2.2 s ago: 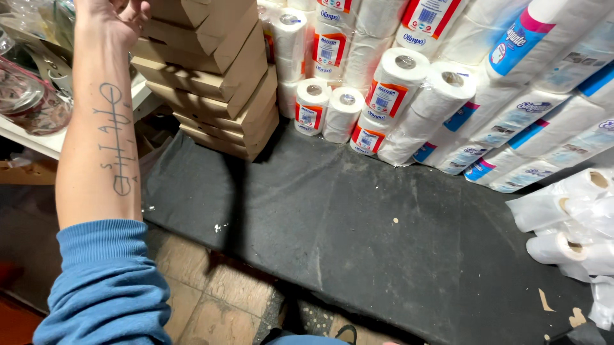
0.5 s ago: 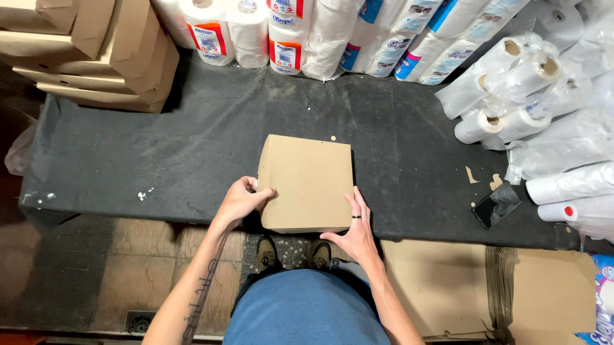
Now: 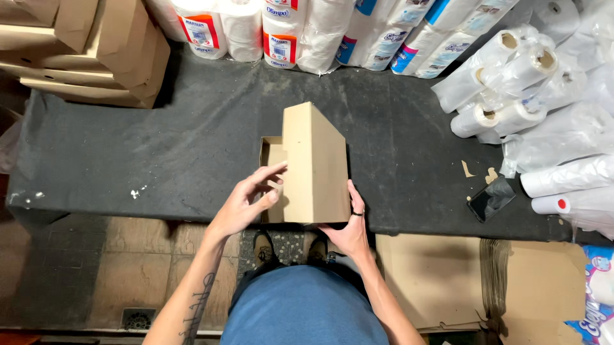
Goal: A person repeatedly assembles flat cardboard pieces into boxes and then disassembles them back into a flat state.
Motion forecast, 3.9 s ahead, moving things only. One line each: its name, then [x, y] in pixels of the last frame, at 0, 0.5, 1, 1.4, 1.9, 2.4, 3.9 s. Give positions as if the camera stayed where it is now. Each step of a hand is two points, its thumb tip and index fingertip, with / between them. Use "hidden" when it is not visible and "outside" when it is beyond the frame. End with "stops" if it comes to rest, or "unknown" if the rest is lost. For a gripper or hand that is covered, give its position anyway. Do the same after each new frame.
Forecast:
brown cardboard pizza box: [309, 168] [347, 171] [344, 159] [344, 155] [345, 162] [296, 157] [301, 159]
left hand: [281, 195]/[286, 165] [292, 222]/[296, 218] [313, 198]/[306, 201] [312, 198]/[307, 201] [305, 196]/[297, 201] [300, 206]/[296, 196] [335, 209]/[339, 212]
right hand: [314, 225]/[350, 185] [369, 194]/[372, 193] [338, 211]/[337, 205] [332, 200]/[329, 198] [355, 214]/[357, 206] [374, 216]/[375, 215] [381, 212]/[378, 211]

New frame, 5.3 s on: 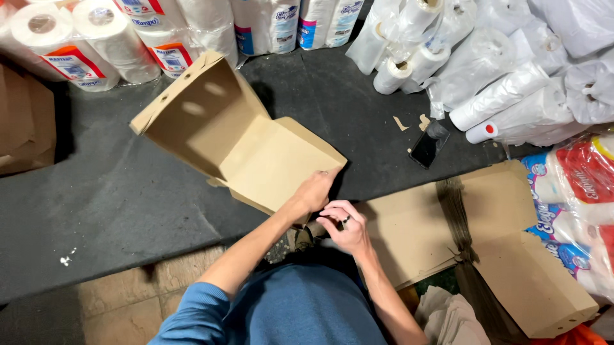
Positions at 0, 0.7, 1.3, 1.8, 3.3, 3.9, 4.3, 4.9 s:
brown cardboard pizza box: [242, 144] [309, 129] [296, 130] [295, 131] [266, 135] [260, 159] [250, 139] [242, 99]
left hand: [325, 193]/[340, 168] [235, 190]/[241, 182] [242, 193]/[240, 192] [226, 199]/[224, 201] [274, 199]/[281, 186] [210, 202]/[222, 207] [201, 185]/[197, 173] [247, 208]/[247, 199]
right hand: [318, 217]/[321, 213] [270, 192]/[272, 190] [257, 187]/[260, 188] [260, 187]/[262, 187] [293, 182]/[296, 183] [324, 187]/[331, 185] [329, 196]/[333, 201] [263, 197]/[263, 189]

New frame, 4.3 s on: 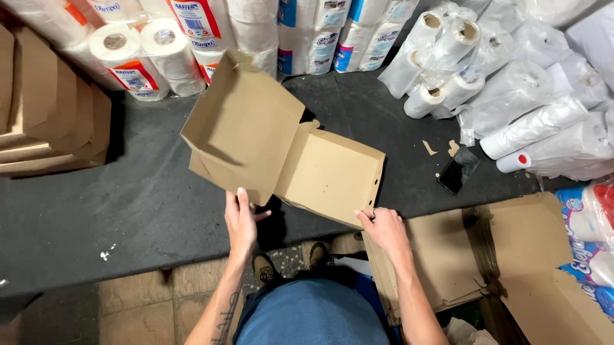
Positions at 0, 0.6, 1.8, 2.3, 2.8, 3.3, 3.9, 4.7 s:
brown cardboard pizza box: [286, 153] [283, 116] [276, 124] [277, 123] [274, 129] [298, 174] [474, 231] [554, 279]
left hand: [238, 193]/[234, 181] [278, 219]/[279, 210] [240, 221]/[239, 220] [271, 211]/[270, 211] [298, 230]/[304, 227] [381, 286]/[386, 263] [372, 291]/[371, 292] [370, 283]/[370, 282]
right hand: [357, 213]/[360, 219] [293, 209]/[293, 201] [322, 204]/[325, 201] [320, 206]/[321, 204] [320, 251]/[331, 246] [327, 246]/[331, 250] [533, 310]/[520, 319] outside

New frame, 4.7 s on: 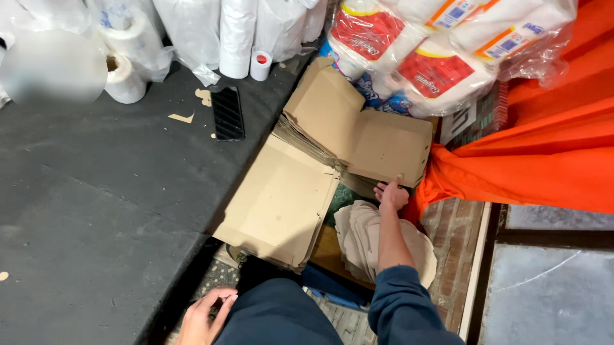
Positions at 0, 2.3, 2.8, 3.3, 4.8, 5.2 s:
brown cardboard pizza box: [357, 132] hidden hidden hidden [319, 166] [319, 166]

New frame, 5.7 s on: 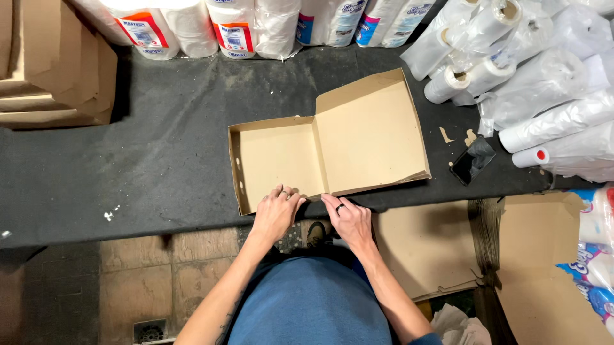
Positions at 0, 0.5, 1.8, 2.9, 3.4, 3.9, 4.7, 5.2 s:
brown cardboard pizza box: [323, 151] [325, 150] [280, 160] [269, 155] [255, 157] [338, 139] [336, 134] [333, 133]
black smartphone: [472, 160] [472, 160] [486, 156] [474, 163] stops
left hand: [304, 200]/[295, 204] [303, 202]/[297, 203] [330, 220]/[330, 200] [328, 199]/[322, 201] [363, 193]/[355, 167] [334, 236]/[354, 231] [261, 203]/[265, 195] [256, 195]/[262, 188]
right hand: [325, 200]/[323, 198] [323, 200]/[318, 198] [464, 157]/[489, 160] [373, 197]/[371, 197] [335, 243]/[334, 241] [367, 217]/[367, 214] [287, 189]/[292, 188] [276, 186]/[285, 189]

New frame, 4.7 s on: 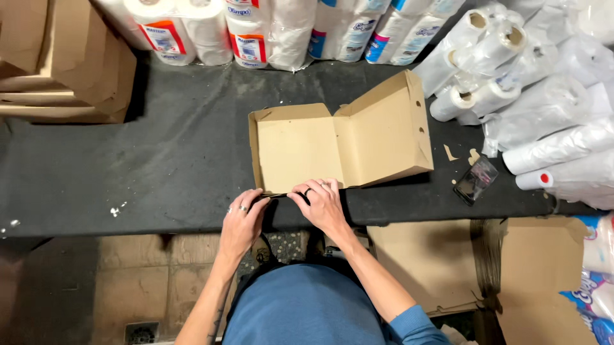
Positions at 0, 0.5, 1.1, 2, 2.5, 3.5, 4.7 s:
brown cardboard pizza box: [341, 144] [338, 142] [324, 145] [317, 144] [316, 148] [312, 158] [314, 102]
left hand: [263, 207]/[267, 199] [258, 199]/[265, 192] [218, 195]/[221, 193] [312, 204]/[323, 188] [305, 207]/[320, 191] [263, 188]/[264, 193] [272, 197]/[279, 192]
right hand: [290, 195]/[294, 194] [278, 191]/[287, 194] [312, 192]/[320, 183] [338, 192]/[339, 193] [338, 192]/[340, 192] [357, 198]/[360, 197] [298, 190]/[303, 191]

